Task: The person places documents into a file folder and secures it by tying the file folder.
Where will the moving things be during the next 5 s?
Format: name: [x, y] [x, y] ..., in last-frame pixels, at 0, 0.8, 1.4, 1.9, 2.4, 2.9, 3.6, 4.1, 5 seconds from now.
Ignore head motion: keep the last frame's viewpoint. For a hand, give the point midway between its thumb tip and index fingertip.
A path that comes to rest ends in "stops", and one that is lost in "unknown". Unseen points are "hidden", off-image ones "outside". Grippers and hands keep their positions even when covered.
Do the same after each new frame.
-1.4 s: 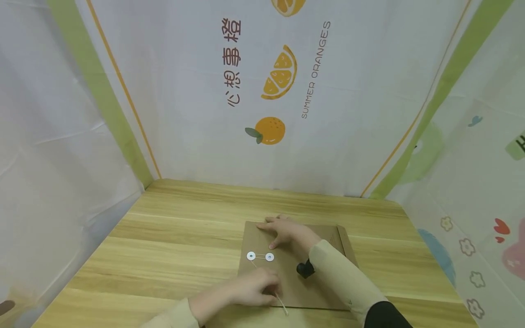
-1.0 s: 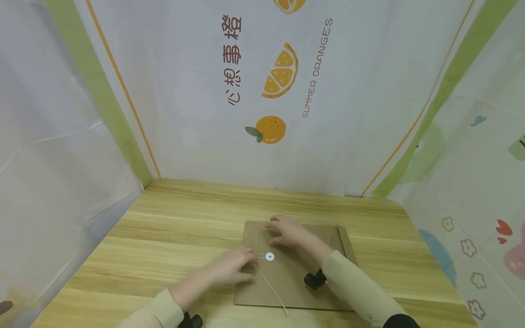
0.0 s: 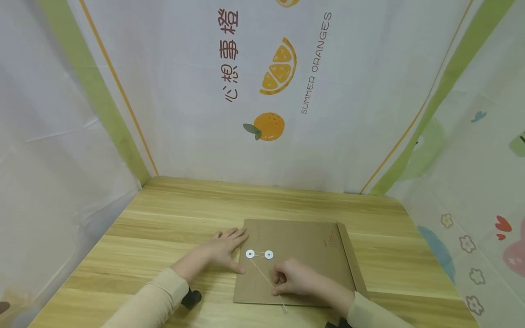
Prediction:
white folder closure string: [263, 275] [266, 268] [275, 262] [277, 255] [276, 251] [273, 248] [266, 245] stops
right hand: [271, 291] [283, 284] [293, 270] [291, 257] [286, 246] [274, 239] [258, 235] [252, 234] [264, 234]

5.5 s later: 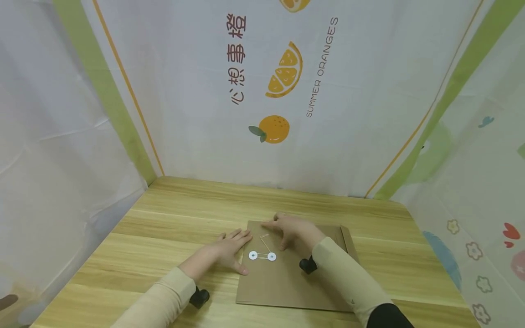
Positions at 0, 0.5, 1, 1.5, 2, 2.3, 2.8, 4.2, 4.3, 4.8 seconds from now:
left hand: [246, 255] [249, 243] [258, 241] [260, 243] [256, 245] [251, 247] [241, 248] [246, 263] [246, 263] [251, 264]

